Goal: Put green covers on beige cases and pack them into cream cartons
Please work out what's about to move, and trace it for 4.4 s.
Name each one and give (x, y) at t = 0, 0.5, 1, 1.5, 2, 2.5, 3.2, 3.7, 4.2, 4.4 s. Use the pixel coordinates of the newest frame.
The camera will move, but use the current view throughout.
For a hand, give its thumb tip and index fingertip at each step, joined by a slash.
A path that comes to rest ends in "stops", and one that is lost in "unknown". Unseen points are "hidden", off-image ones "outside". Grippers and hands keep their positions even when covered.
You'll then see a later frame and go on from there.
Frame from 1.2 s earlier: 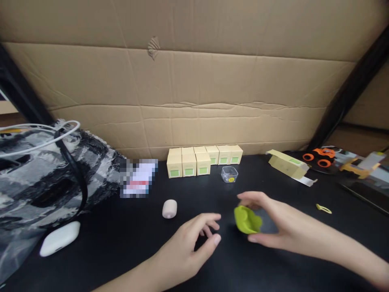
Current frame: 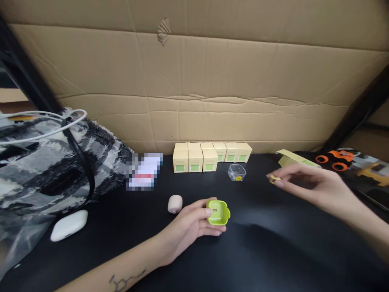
green plastic cover: (218, 213) (221, 216) (223, 219) (224, 220) (221, 217) (230, 231) (232, 238) (239, 260) (223, 239) (219, 233)
pale yellow loop strap: (275, 178) (225, 217) (225, 216) (225, 216) (229, 221) (234, 227) (233, 233) (240, 252) (227, 237) (223, 230)
rounded beige case: (175, 204) (175, 204) (175, 204) (175, 204) (175, 204) (175, 204) (175, 204) (175, 204) (176, 207) (200, 189)
left hand: (214, 209)/(221, 203) (223, 215)/(230, 214) (226, 216)/(231, 215) (227, 217)/(232, 220) (228, 220)/(232, 214) (222, 228)/(234, 218) (218, 236)/(236, 226) (223, 257)/(243, 238) (232, 240)/(234, 234) (227, 227)/(227, 230)
right hand: (275, 184)/(275, 180) (234, 226)/(231, 229) (234, 223)/(225, 222) (236, 229)/(223, 224) (235, 228)/(224, 223) (234, 228)/(229, 229) (233, 245)/(247, 242) (232, 213)/(224, 209) (181, 215)/(165, 208) (200, 197)/(193, 183)

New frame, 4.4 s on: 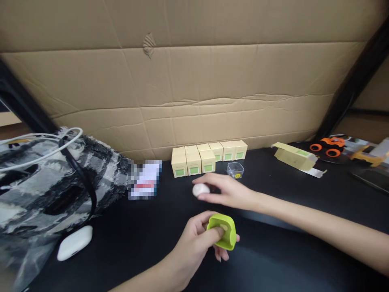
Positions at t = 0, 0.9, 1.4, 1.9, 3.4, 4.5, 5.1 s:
green plastic cover: (222, 231) (219, 219) (223, 221) (227, 225) (224, 222) (248, 163) (228, 208)
pale yellow loop strap: (224, 227) hidden hidden hidden hidden (260, 161) (231, 199)
rounded beige case: (201, 191) (224, 217) (227, 217) (228, 219) (221, 215) (239, 169) hidden
clear plastic cup with yellow sticker: (235, 170) (235, 170) (235, 170) (235, 170) (235, 170) (237, 186) (228, 224)
left hand: (229, 224)/(230, 228) (218, 216)/(226, 214) (221, 211)/(230, 217) (225, 214)/(233, 220) (219, 206)/(235, 217) (243, 191)/(236, 175) (233, 231)/(222, 206)
right hand: (201, 198)/(192, 185) (230, 228)/(217, 213) (232, 226)/(217, 210) (227, 232)/(217, 216) (229, 244)/(216, 206) (248, 173)/(243, 156) (234, 222)/(223, 198)

